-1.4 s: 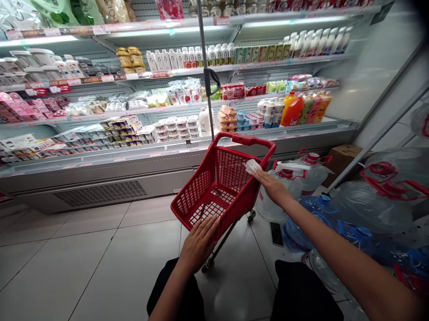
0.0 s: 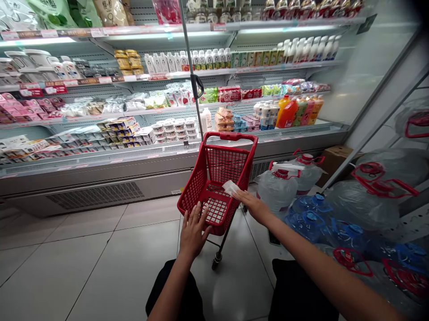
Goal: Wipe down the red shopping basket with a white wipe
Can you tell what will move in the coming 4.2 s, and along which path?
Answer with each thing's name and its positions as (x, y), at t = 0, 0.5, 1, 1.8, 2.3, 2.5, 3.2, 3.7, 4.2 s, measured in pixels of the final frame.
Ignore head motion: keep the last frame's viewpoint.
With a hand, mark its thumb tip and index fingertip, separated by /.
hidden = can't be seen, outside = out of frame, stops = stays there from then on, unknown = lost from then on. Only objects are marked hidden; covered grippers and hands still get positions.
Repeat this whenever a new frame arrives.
white wipe: (231, 188) (231, 204) (225, 210) (236, 211) (259, 199) (240, 210) (259, 204) (259, 199) (225, 189)
left hand: (211, 225)/(211, 207) (217, 220)/(217, 204) (220, 225)/(218, 207) (225, 230)/(226, 211) (228, 222)/(229, 204) (227, 223)/(229, 205) (220, 213)/(230, 195) (209, 204)/(215, 185) (207, 208)/(214, 188)
right hand: (247, 203)/(231, 194) (248, 224)/(233, 213) (232, 230)/(220, 216) (251, 231)/(234, 218) (266, 224)/(254, 205) (252, 236)/(237, 218) (265, 229)/(255, 210) (267, 222)/(256, 203) (233, 209)/(221, 192)

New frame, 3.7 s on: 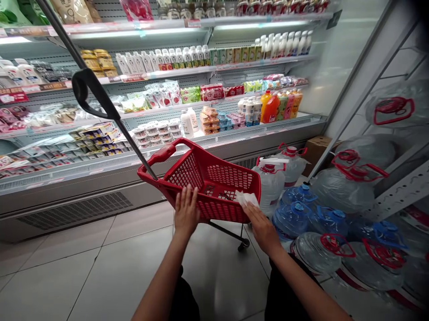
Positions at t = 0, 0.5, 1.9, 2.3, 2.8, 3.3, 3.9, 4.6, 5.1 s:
white wipe: (246, 199) (212, 192) (188, 192) (217, 192) (249, 193) (227, 194) (216, 193) (218, 198) (217, 216)
left hand: (197, 209)/(201, 190) (195, 214)/(200, 193) (179, 213)/(178, 192) (193, 214)/(196, 194) (196, 216)/(204, 195) (198, 218)/(207, 197) (212, 218)/(213, 195) (211, 216)/(211, 196) (206, 213)/(202, 196)
right hand: (256, 221)/(243, 204) (221, 212)/(208, 196) (195, 211)/(182, 197) (224, 210)/(211, 195) (256, 211)/(244, 195) (240, 211)/(226, 197) (231, 210)/(218, 198) (234, 214)/(220, 201) (241, 234)/(223, 224)

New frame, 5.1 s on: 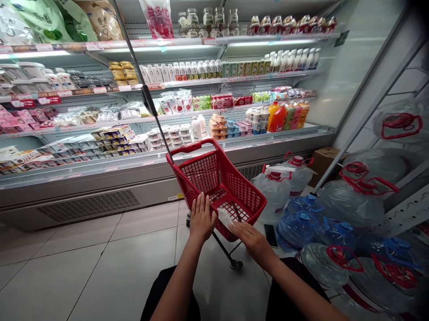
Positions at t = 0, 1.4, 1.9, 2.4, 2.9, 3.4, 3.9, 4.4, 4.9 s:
red wheeled shopping basket: (216, 187) (226, 188) (221, 188) (212, 187) (210, 189) (206, 192) (203, 191) (201, 195) (200, 196)
white wipe: (225, 217) (251, 220) (242, 198) (223, 201) (218, 208) (206, 208) (215, 193) (235, 173) (241, 163)
left hand: (213, 213)/(211, 196) (229, 243)/(235, 223) (217, 236)/(222, 219) (221, 235)/(211, 212) (219, 239)/(206, 215) (210, 226)/(197, 208) (205, 228)/(203, 211) (214, 227)/(210, 208) (214, 229)/(210, 209)
right hand: (248, 236)/(230, 224) (271, 239)/(256, 232) (262, 215)/(245, 204) (237, 213)/(223, 207) (233, 216)/(218, 213) (217, 222)/(202, 217) (227, 205)/(213, 197) (245, 188)/(232, 180) (254, 178)/(240, 169)

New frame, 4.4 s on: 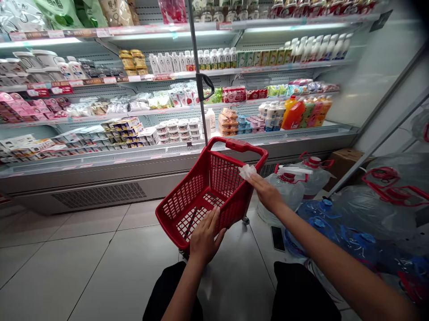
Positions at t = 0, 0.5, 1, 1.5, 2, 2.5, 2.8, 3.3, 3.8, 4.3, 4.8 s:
red wheeled shopping basket: (210, 193) (209, 195) (209, 196) (210, 194) (211, 191) (215, 189) (214, 189) (214, 190) (211, 189) (214, 189) (223, 184)
white wipe: (247, 172) (255, 161) (256, 159) (250, 165) (237, 178) (221, 202) (240, 178) (228, 192) (232, 181) (220, 219) (238, 206)
left hand: (222, 228)/(220, 208) (222, 230)/(220, 210) (223, 232)/(221, 210) (226, 230)/(222, 209) (225, 228)/(220, 206) (207, 233)/(211, 216) (207, 234)/(210, 217) (207, 241)/(203, 216) (212, 237)/(205, 214) (215, 242)/(208, 217) (211, 227)/(211, 210)
right hand: (258, 189)/(243, 179) (268, 178)/(252, 168) (271, 175)/(255, 164) (266, 178)/(250, 170) (251, 190)/(237, 183) (237, 215)/(222, 209) (252, 192)/(237, 183) (245, 203)/(230, 198) (245, 196)/(230, 187) (232, 224)/(219, 223) (254, 223)/(237, 213)

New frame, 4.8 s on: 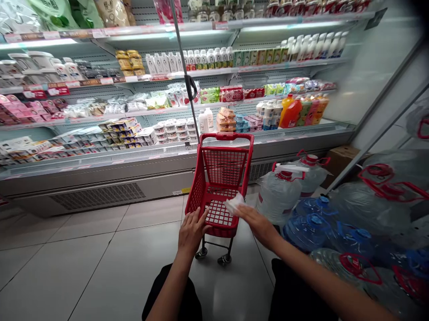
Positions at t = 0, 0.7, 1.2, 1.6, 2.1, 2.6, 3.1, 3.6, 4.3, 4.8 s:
red wheeled shopping basket: (220, 183) (228, 181) (226, 185) (221, 185) (214, 184) (211, 187) (214, 187) (214, 187) (215, 186) (216, 182)
white wipe: (235, 204) (258, 210) (248, 218) (262, 209) (245, 223) (264, 199) (255, 216) (262, 199) (248, 224) (265, 205)
left hand: (209, 225)/(208, 209) (226, 225)/(231, 213) (236, 240)/(241, 225) (232, 226)/(235, 208) (230, 226)/(235, 211) (229, 227)/(234, 213) (228, 226)/(233, 214) (228, 226)/(235, 215) (229, 226)/(230, 209) (216, 202)/(220, 190)
right hand: (251, 220)/(233, 211) (270, 237)/(255, 218) (267, 237)/(250, 224) (277, 229)/(262, 210) (265, 243)/(249, 234) (276, 210)/(269, 201) (263, 222)/(251, 215) (284, 210)/(268, 203) (256, 241)/(242, 225) (275, 220)/(261, 206)

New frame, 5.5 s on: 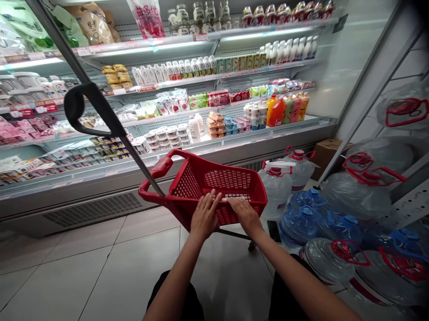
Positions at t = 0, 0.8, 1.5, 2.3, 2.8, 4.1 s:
red wheeled shopping basket: (208, 192) (213, 193) (208, 193) (205, 191) (203, 190) (194, 189)
white wipe: (232, 199) (208, 195) (224, 196) (248, 193) (205, 193) (226, 208)
left hand: (213, 212)/(218, 193) (192, 209)/(192, 188) (198, 213)/(202, 190) (196, 212)/(201, 193) (198, 212)/(200, 194) (210, 213)/(210, 197)
right hand: (239, 210)/(228, 198) (219, 213)/(206, 201) (238, 212)/(225, 200) (261, 210)/(248, 197) (218, 209)/(207, 197) (244, 224)/(229, 214)

